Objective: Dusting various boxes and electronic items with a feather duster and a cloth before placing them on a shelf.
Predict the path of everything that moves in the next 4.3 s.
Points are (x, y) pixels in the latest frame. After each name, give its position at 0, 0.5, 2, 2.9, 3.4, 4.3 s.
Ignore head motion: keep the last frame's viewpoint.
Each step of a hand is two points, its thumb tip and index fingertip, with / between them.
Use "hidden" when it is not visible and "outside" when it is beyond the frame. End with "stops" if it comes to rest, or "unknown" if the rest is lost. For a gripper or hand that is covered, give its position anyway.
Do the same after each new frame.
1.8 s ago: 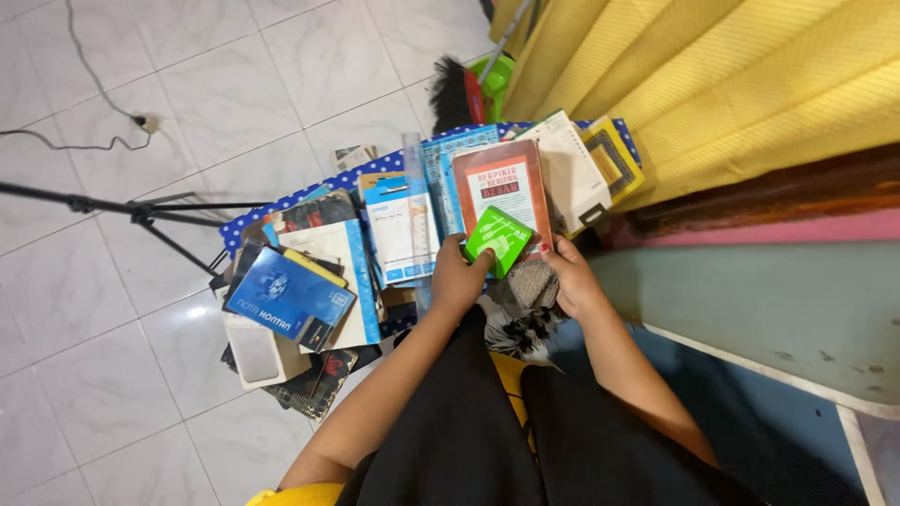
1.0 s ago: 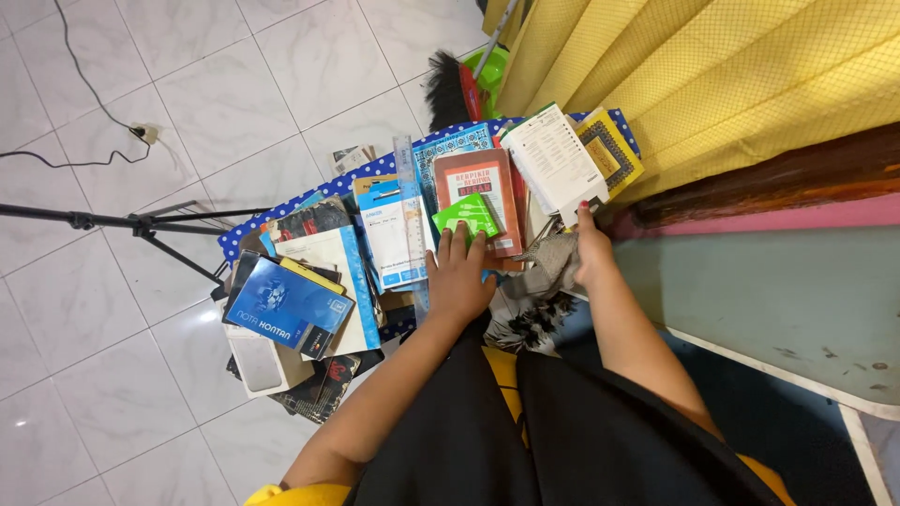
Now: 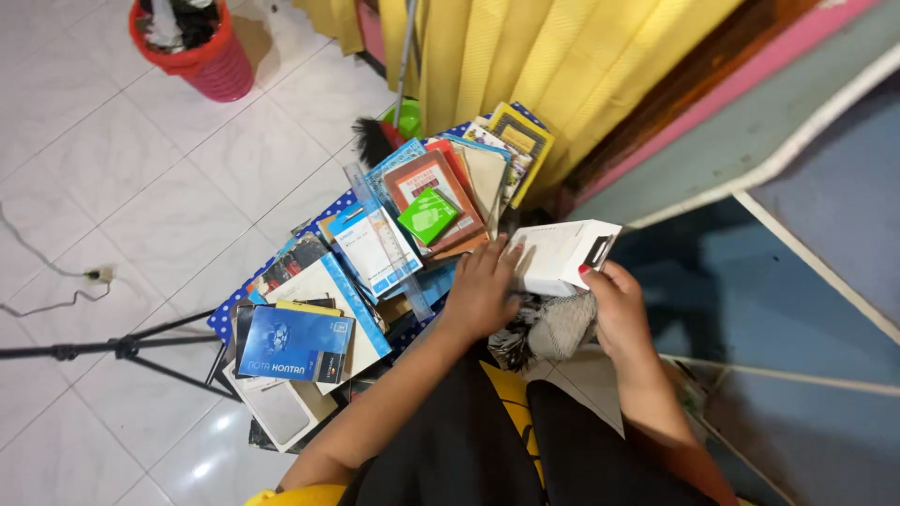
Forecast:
white and green UGREEN box: (562, 257) (551, 306) (624, 277) (613, 309) (620, 322) (553, 275)
grey-beige cloth: (562, 325) (682, 368) (632, 335) (645, 338) (692, 317) (584, 322)
left hand: (517, 302)/(513, 245) (542, 310)/(532, 291) (599, 295)/(596, 280) (589, 277)/(616, 274) (575, 288)/(593, 298) (547, 301)/(532, 277)
right hand: (584, 272)/(576, 262) (785, 326)/(776, 334) (641, 375)/(657, 355) (661, 316)/(639, 298) (682, 324)/(669, 308) (604, 346)/(610, 332)

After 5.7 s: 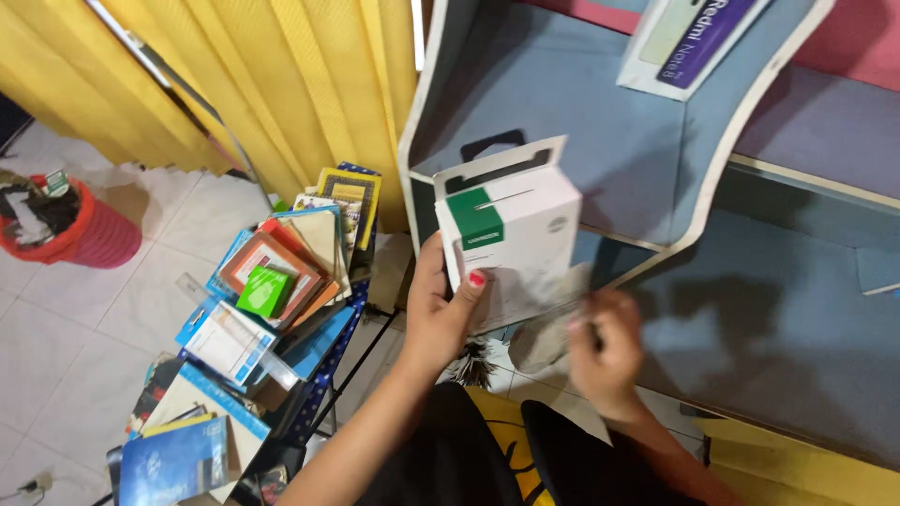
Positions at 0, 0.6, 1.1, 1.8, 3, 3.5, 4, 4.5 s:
white and green UGREEN box: (512, 239) (690, 140) (692, 127) (613, 188) hidden hidden hidden hidden
grey-beige cloth: (551, 326) (599, 281) (610, 270) (399, 386) outside outside outside outside
left hand: (485, 271)/(471, 229) (624, 179)/(628, 107) (594, 191)/(578, 136) (380, 353)/(380, 351) outside outside outside outside
right hand: (565, 328)/(567, 317) (613, 274)/(624, 267) (623, 267)/(628, 257) (403, 366)/(403, 362) outside outside outside outside

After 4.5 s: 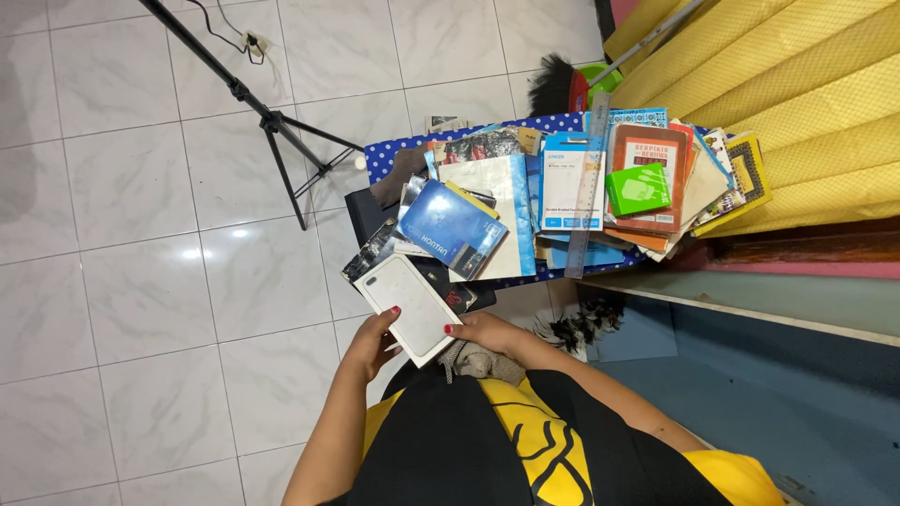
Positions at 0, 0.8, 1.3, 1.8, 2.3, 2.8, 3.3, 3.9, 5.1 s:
grey-beige cloth: (478, 364) (589, 361) (717, 320) (648, 349) (692, 360) (678, 428) (817, 320) (812, 361) (741, 388)
white iPhone box: (409, 308) (444, 335) (657, 367) (687, 360) (704, 387) (784, 399) (869, 440) (871, 414) (842, 420)
left hand: (396, 306)/(400, 313) (415, 324)/(412, 316) (579, 322)/(576, 287) (599, 332)/(591, 301) (602, 329)/(589, 288) (635, 331)/(624, 272) (677, 347)/(665, 306) (668, 364)/(647, 314) (684, 343)/(672, 312)
right hand: (443, 327)/(451, 336) (596, 340)/(594, 337) (676, 425)/(677, 406) (593, 392)/(623, 326) (640, 379)/(682, 318) (691, 404)/(693, 335) (816, 358)/(798, 307) (815, 358)/(789, 318) (718, 413)/(717, 372)

